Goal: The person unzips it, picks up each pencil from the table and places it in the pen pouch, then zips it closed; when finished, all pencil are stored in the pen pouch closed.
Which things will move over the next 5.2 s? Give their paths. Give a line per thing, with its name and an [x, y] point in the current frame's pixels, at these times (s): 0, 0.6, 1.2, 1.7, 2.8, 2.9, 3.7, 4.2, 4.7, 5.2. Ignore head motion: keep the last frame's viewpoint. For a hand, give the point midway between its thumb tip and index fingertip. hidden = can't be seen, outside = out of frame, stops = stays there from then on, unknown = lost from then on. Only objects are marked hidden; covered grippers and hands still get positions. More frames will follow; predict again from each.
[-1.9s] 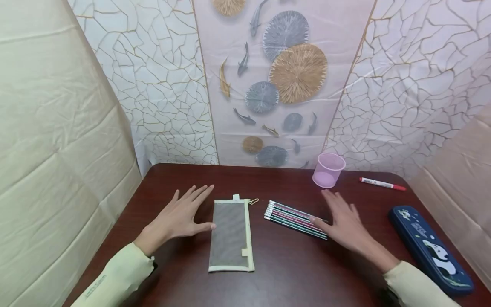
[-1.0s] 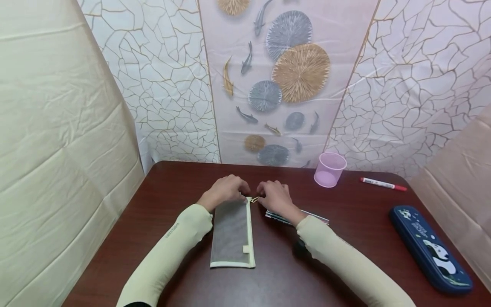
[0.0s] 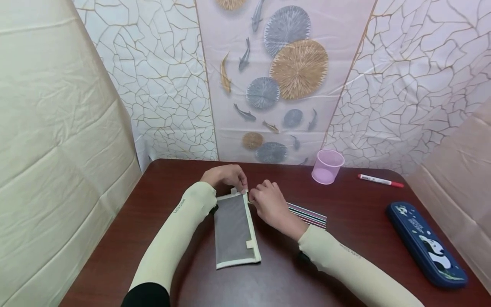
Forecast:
mesh pen pouch with cream trim: [236, 229] [233, 223] [237, 220] [243, 223] [243, 218] [242, 219] [245, 224] [244, 219] [241, 220] [246, 227]
left hand: [249, 191] [248, 186] [253, 181] [255, 182] [259, 220] [259, 223] [253, 218] [244, 204] [219, 205] [234, 213]
right hand: [257, 201] [264, 228] [264, 239] [264, 215] [264, 212] [261, 212] [258, 212] [265, 215] [275, 214] [274, 210]

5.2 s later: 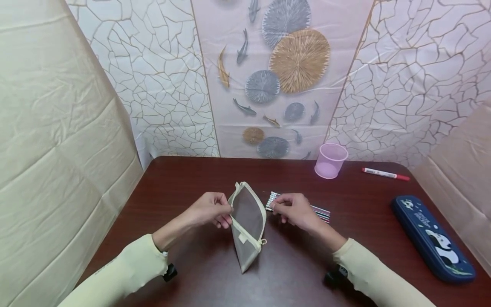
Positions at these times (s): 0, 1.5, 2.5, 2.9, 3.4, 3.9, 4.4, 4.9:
teal striped pencil: [300, 202] [300, 202] [301, 197] [295, 190] [271, 192] [259, 206] [258, 212] [255, 215]
left hand: [235, 210] [252, 207] [251, 207] [251, 206] [252, 206] stops
right hand: [276, 206] [301, 199] [301, 196] [293, 186] [274, 181] [264, 197] [263, 203] [261, 205]

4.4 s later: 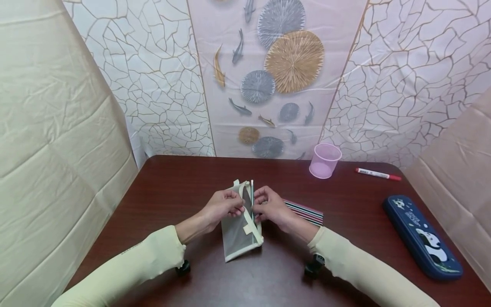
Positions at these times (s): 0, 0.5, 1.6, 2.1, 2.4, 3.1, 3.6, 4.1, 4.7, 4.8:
mesh pen pouch with cream trim: [241, 222] [241, 222] [241, 222] [237, 221] [234, 216] stops
teal striped pencil: [252, 211] [250, 213] [237, 221] [225, 226] hidden hidden hidden hidden hidden hidden
red striped pencil: [294, 204] [294, 204] [294, 204] [294, 204] [294, 204] [294, 204] [294, 204] [296, 198] [288, 192] [283, 190]
left hand: [248, 202] [249, 202] [248, 202] [244, 201] [240, 198] stops
right hand: [258, 202] [255, 204] [258, 202] [283, 190] [296, 193] [299, 201] [298, 201] [297, 198] [287, 190] [284, 187]

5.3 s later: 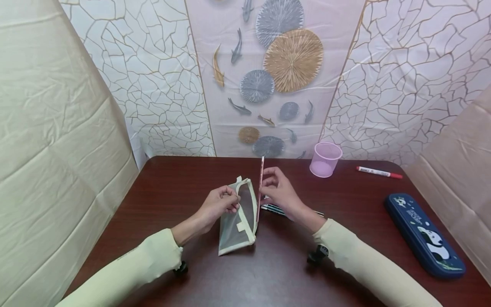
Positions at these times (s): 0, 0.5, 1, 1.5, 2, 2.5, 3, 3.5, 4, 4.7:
red striped pencil: [260, 189] [252, 201] [248, 211] [236, 220] hidden hidden hidden hidden hidden hidden
black striped pencil: [294, 205] [294, 205] [294, 205] [294, 205] [294, 205] [294, 205] [294, 205] [296, 202] [296, 201] [274, 187]
right hand: [265, 182] [256, 194] [253, 201] [254, 201] [276, 191] [291, 192] [294, 200] [295, 198] [293, 197] [276, 181]

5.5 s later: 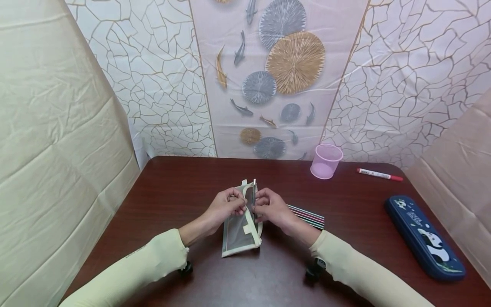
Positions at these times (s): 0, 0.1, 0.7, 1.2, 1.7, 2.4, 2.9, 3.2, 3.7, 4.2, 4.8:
black striped pencil: [255, 210] [253, 211] [249, 215] [239, 224] hidden hidden hidden hidden hidden hidden hidden
teal striped pencil: [295, 208] [295, 208] [295, 208] [295, 208] [295, 208] [295, 208] [295, 208] [298, 204] [297, 203] [291, 187] [269, 199]
right hand: [258, 202] [258, 204] [254, 207] [256, 205] [280, 193] [297, 201] [297, 203] [297, 201] [296, 200] [291, 185] [275, 187]

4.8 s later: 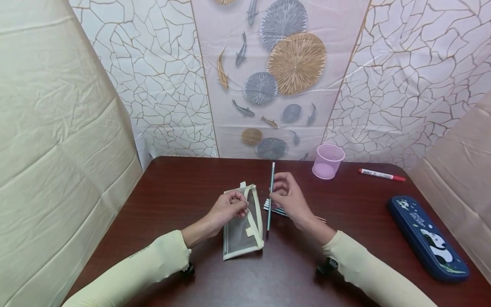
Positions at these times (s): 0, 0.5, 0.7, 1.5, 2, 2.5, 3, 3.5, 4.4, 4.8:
teal striped pencil: [270, 199] [258, 210] [255, 214] [238, 222] stops
red striped pencil: [296, 210] [296, 210] [296, 210] [296, 210] [296, 210] [296, 210] [296, 210] [297, 206] [291, 198] [275, 196]
right hand: [276, 187] [264, 199] [260, 204] [260, 202] [283, 193] [296, 198] [298, 204] [299, 203] [289, 193] [279, 188]

